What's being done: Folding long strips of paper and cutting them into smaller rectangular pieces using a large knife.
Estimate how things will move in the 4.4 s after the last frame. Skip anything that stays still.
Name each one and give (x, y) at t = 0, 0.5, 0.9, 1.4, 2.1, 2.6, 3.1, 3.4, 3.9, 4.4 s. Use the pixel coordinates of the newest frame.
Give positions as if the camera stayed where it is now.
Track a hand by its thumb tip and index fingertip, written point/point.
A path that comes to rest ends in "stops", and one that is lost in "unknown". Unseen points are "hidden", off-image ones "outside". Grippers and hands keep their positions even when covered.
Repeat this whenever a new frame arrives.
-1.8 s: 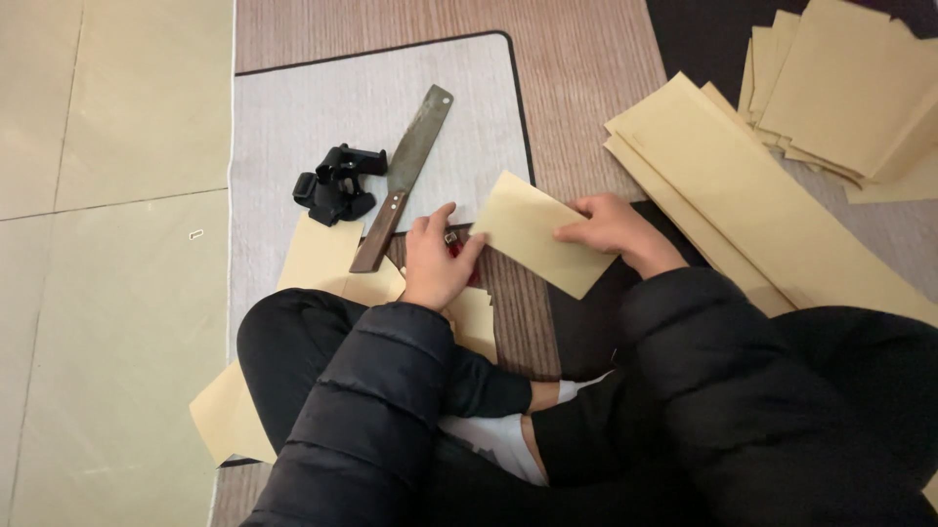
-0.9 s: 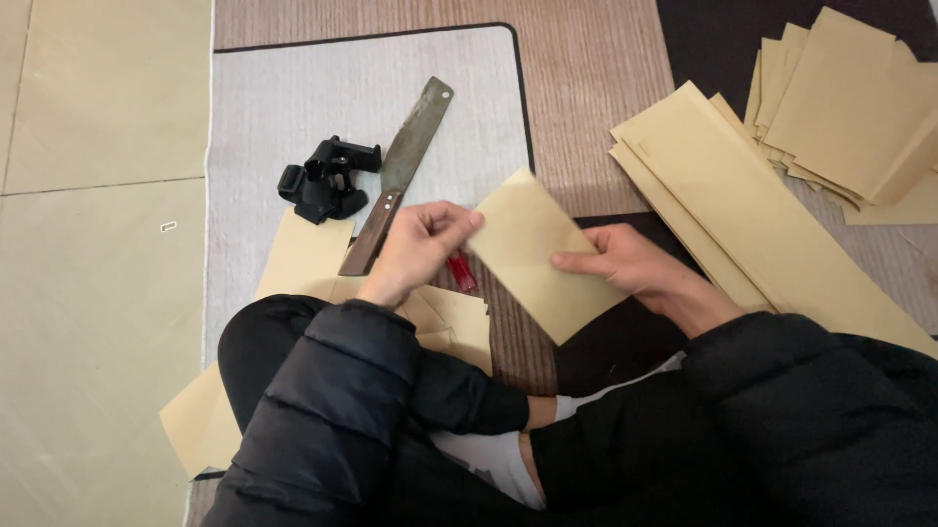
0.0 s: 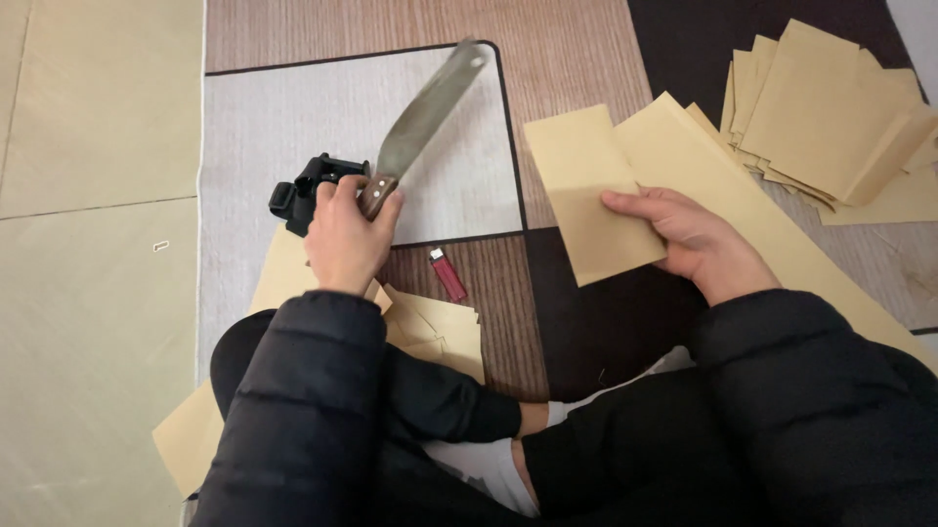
large knife with wooden handle: (403, 151) (438, 177) (438, 181) (438, 181) (440, 176) (478, 203) (477, 204) (468, 191) (479, 208) (458, 191)
small folded tan paper: (594, 193) (631, 173) (632, 169) (630, 171) (628, 171) (566, 220) (558, 227) (591, 205) (573, 221) (596, 205)
left hand: (395, 206)/(365, 187) (415, 225)/(384, 204) (413, 230)/(385, 208) (412, 229)/(383, 206) (411, 227)/(381, 205) (458, 239)/(434, 214) (466, 237)/(440, 214) (444, 236)/(420, 211) (460, 241)/(436, 215) (435, 236)/(409, 210)
right hand: (619, 199)/(608, 208) (650, 178)/(638, 186) (654, 172)/(643, 178) (654, 173)/(642, 179) (653, 173)/(640, 181) (583, 226)/(590, 233) (574, 233)/(581, 239) (610, 210)/(609, 214) (592, 225)/(596, 229) (612, 212)/(614, 216)

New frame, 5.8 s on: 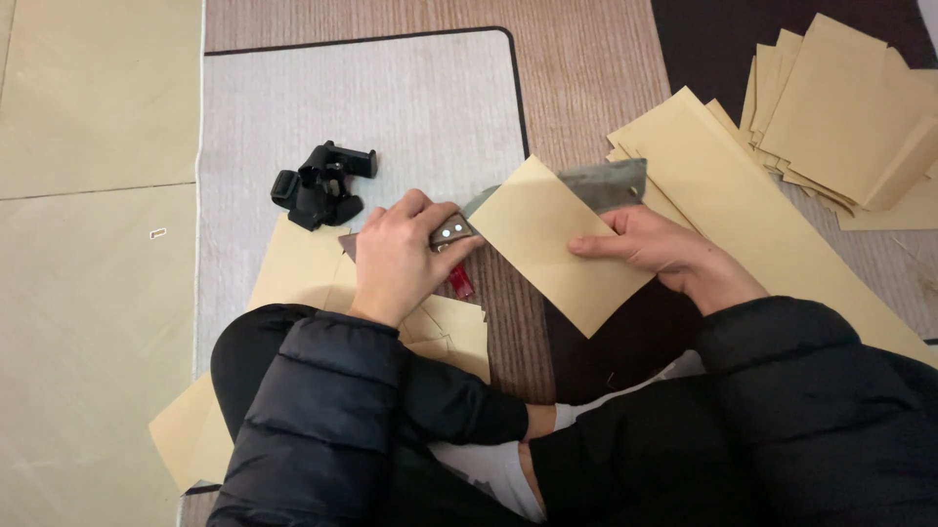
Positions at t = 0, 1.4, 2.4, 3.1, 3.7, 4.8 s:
large knife with wooden handle: (495, 205) (409, 154) (384, 190) stops
small folded tan paper: (560, 244) (570, 240) (506, 209) (534, 215) (499, 203) (825, 101)
left hand: (474, 242)/(453, 213) (398, 208)/(370, 192) (435, 191)/(441, 202) (482, 227)/(479, 172) (472, 208)/(470, 211) (481, 241)/(476, 228)
right hand: (576, 247)/(584, 251) (585, 247)/(593, 246) (562, 219)/(554, 235) (556, 224)/(555, 224) (556, 238)/(560, 233) (721, 211)/(748, 182)

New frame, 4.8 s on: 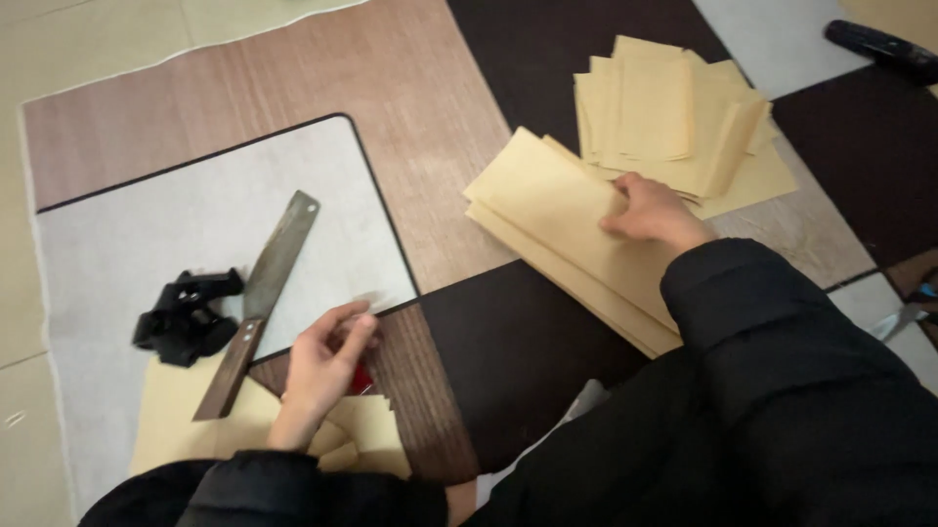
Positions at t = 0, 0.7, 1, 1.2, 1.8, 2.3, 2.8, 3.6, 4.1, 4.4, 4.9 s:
long tan paper strip: (645, 263) (645, 263) (634, 266) (628, 271) (540, 337) (357, 338) (240, 336) (182, 376) (196, 384) (73, 366) (200, 326)
left hand: (373, 323)/(369, 308) (413, 330)/(405, 309) (412, 331)/(405, 309) (412, 332)/(406, 310) (413, 313)/(393, 282) (193, 288)/(184, 286) (45, 336)/(25, 319) (126, 300)/(66, 259) (219, 296)/(175, 248) (236, 304)/(193, 251) (411, 328)/(418, 281)
right hand: (605, 220)/(622, 186) (585, 213)/(607, 180) (598, 200)/(609, 191) (595, 192)/(598, 192) (483, 219)/(477, 219) (511, 318)/(520, 294) (546, 280)/(553, 276) (554, 284)/(542, 276) (547, 289)/(548, 291) (497, 270)/(497, 271) (497, 290)/(499, 288)

